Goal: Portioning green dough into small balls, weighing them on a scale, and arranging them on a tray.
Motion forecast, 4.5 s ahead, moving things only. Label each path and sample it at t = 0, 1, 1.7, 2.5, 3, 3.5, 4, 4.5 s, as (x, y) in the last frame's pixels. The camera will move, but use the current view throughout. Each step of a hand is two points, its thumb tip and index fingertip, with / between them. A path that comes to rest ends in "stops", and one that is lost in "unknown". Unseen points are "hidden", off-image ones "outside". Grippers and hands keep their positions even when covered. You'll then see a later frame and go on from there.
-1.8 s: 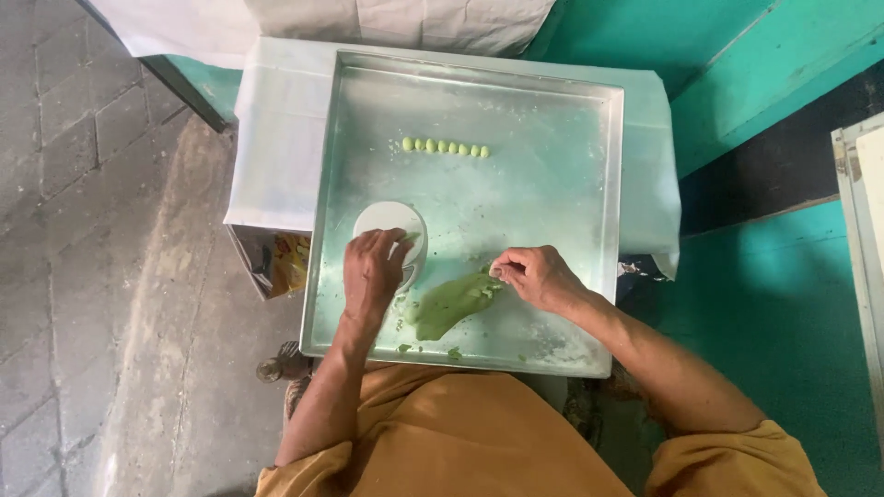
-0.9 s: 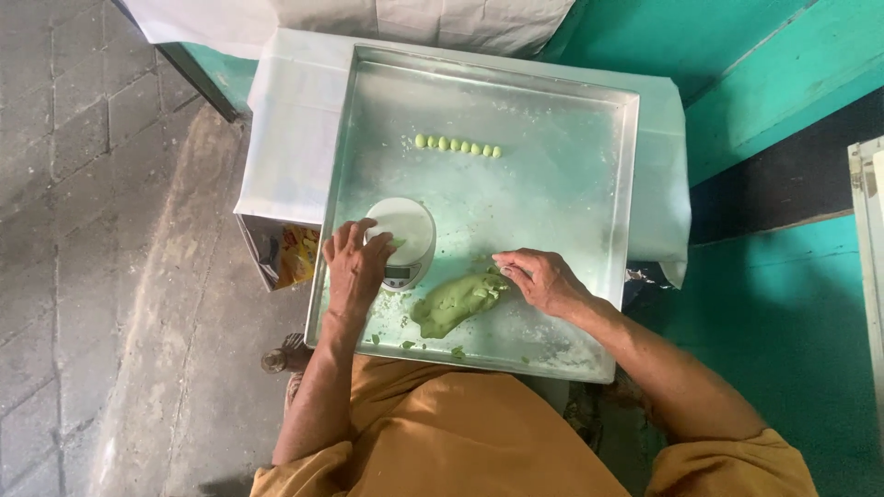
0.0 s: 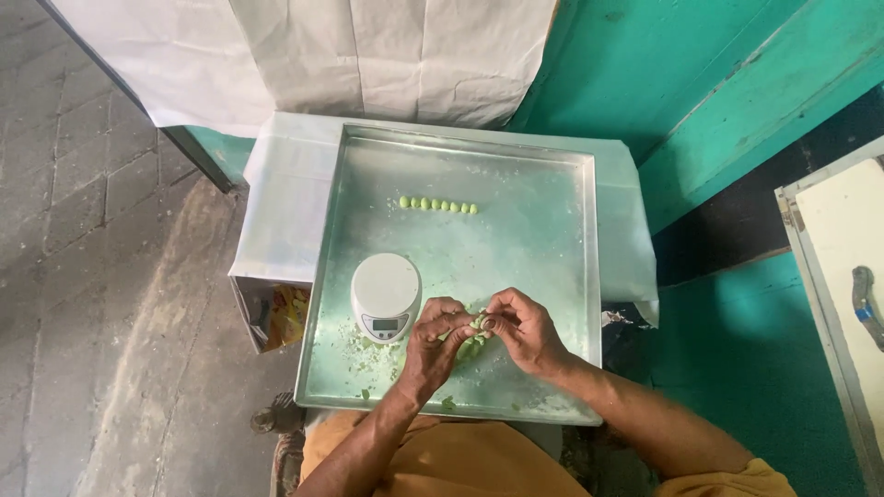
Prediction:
left hand: (477, 327)/(478, 319) (482, 332)/(487, 314) (484, 340)/(483, 324) (479, 338)/(482, 336) (476, 314)/(483, 311) (485, 329)/(484, 299) (479, 314)/(484, 320) (480, 319)/(481, 329)
right hand: (484, 319)/(487, 314) (493, 318)/(484, 325) (493, 333)/(495, 315) (485, 340)/(479, 331) (485, 329)/(486, 311) (495, 326)/(491, 304) (485, 323)/(483, 314) (493, 322)/(495, 303)

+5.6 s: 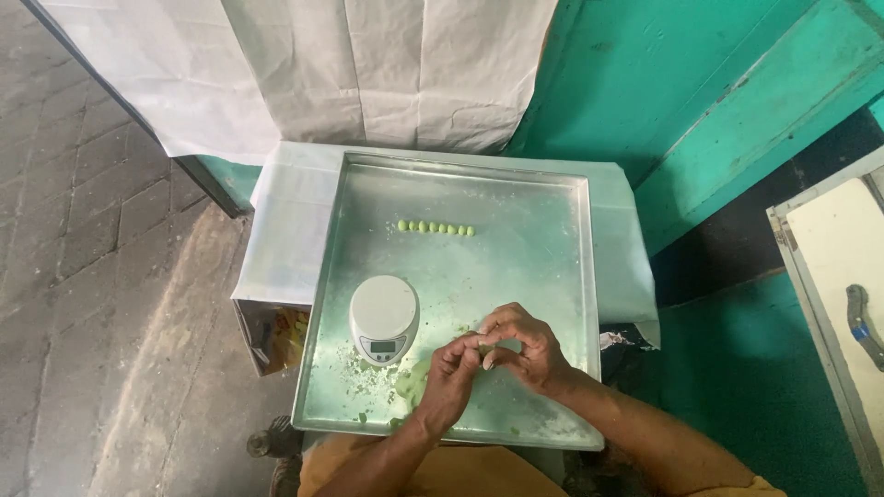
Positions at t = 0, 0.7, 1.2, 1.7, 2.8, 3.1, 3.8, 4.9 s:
left hand: (473, 347)/(503, 349) (479, 348)/(492, 354) (479, 345)/(481, 332) (478, 353)/(500, 353) (479, 349)/(490, 351) (469, 345)/(475, 363) (474, 353)/(486, 340) (474, 345)/(477, 368)
right hand: (484, 358)/(486, 344) (491, 342)/(488, 339) (485, 344)/(483, 348) (486, 356)/(487, 338) (492, 345)/(484, 337) (487, 352)/(480, 339) (485, 357)/(481, 352) (489, 351)/(485, 339)

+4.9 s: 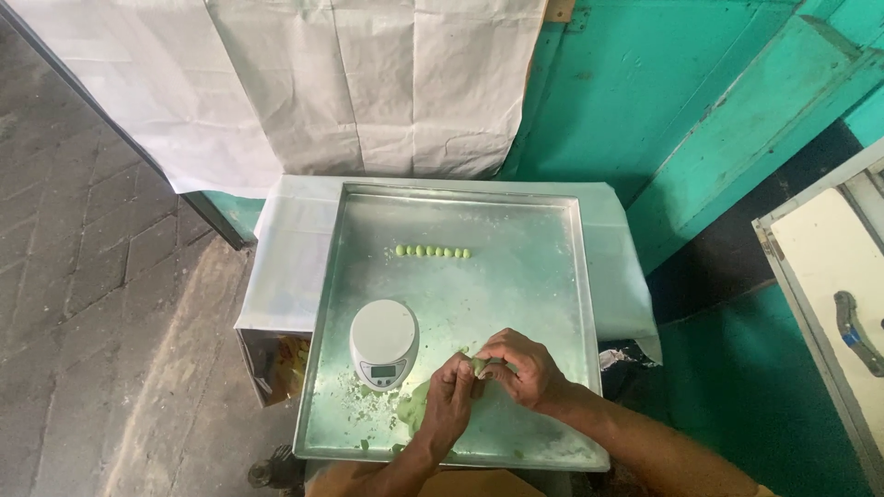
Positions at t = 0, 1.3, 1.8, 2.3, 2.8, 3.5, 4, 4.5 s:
left hand: (468, 366)/(472, 390) (470, 368)/(474, 374) (463, 359)/(474, 372) (465, 367)/(476, 388) (473, 381)/(481, 387) (474, 376)/(476, 362) (450, 365)/(476, 386) (467, 361)/(465, 359)
right hand: (483, 371)/(479, 359) (480, 355)/(468, 360) (469, 372)/(479, 367) (477, 380)/(476, 360) (486, 371)/(480, 367) (478, 366)/(477, 365) (474, 370)/(461, 360) (478, 360)/(465, 346)

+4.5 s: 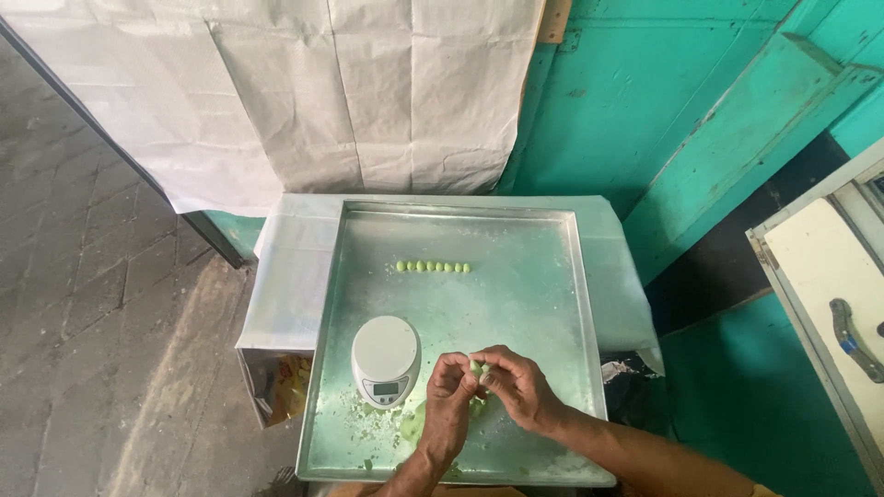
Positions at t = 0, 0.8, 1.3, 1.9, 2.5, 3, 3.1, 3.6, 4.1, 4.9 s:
small piece of green dough: (477, 369) (486, 381) (480, 382) (476, 389) (482, 383) (483, 384) (486, 384) (487, 393) (483, 388) (483, 387)
left hand: (474, 374)/(472, 373) (484, 393)/(495, 389) (473, 384)/(482, 393) (464, 381)/(485, 391) (475, 385)/(487, 402) (478, 389)/(490, 384) (477, 385)/(487, 393) (477, 382)/(486, 408) (475, 387)/(486, 403) (473, 384)/(483, 410)
right hand: (485, 374)/(471, 360) (491, 385)/(486, 374) (484, 388)/(475, 365) (468, 407)/(475, 381) (486, 388)/(473, 374) (487, 379)/(494, 387) (489, 386)/(491, 382) (486, 410)/(478, 376) (493, 389)/(483, 380) (488, 390)/(482, 375)

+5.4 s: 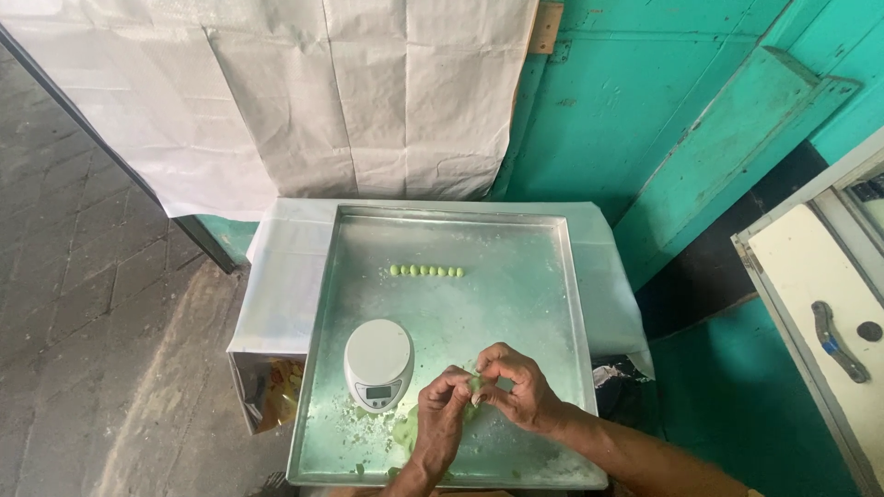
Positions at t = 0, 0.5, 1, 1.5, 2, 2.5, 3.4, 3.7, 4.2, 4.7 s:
left hand: (468, 384)/(476, 386) (467, 384)/(482, 403) (462, 379)/(479, 403) (467, 384)/(477, 411) (466, 381)/(476, 375) (467, 383)/(473, 397) (467, 390)/(475, 401) (476, 396)/(485, 376) (469, 385)/(477, 386) (476, 393)/(490, 379)
right hand: (475, 394)/(482, 389) (477, 399)/(471, 381) (473, 394)/(477, 381) (480, 388)/(475, 371) (477, 382)/(473, 368) (480, 392)/(473, 379) (481, 395)/(472, 383) (486, 390)/(488, 392) (479, 390)/(474, 367) (482, 385)/(494, 395)

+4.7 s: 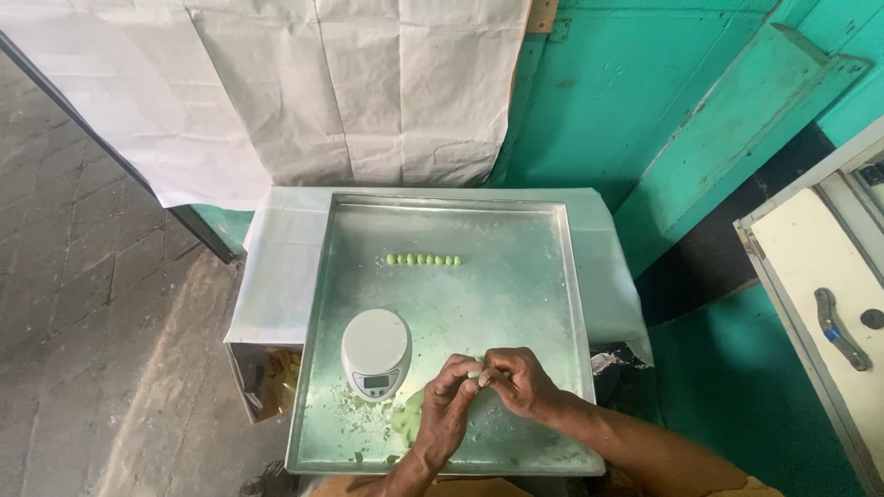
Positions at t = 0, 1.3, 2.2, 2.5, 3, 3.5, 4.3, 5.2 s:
left hand: (472, 382)/(486, 368) (464, 370)/(476, 367) (464, 370)/(468, 348) (462, 367)/(476, 376) (466, 373)/(477, 392) (471, 374)/(478, 393) stops
right hand: (479, 374)/(492, 383) (476, 368)/(475, 380) (479, 365)/(468, 346) (480, 368)/(471, 357) (483, 377)/(471, 363) (480, 370)/(477, 367) (474, 397)/(477, 369) (490, 365)/(470, 364)

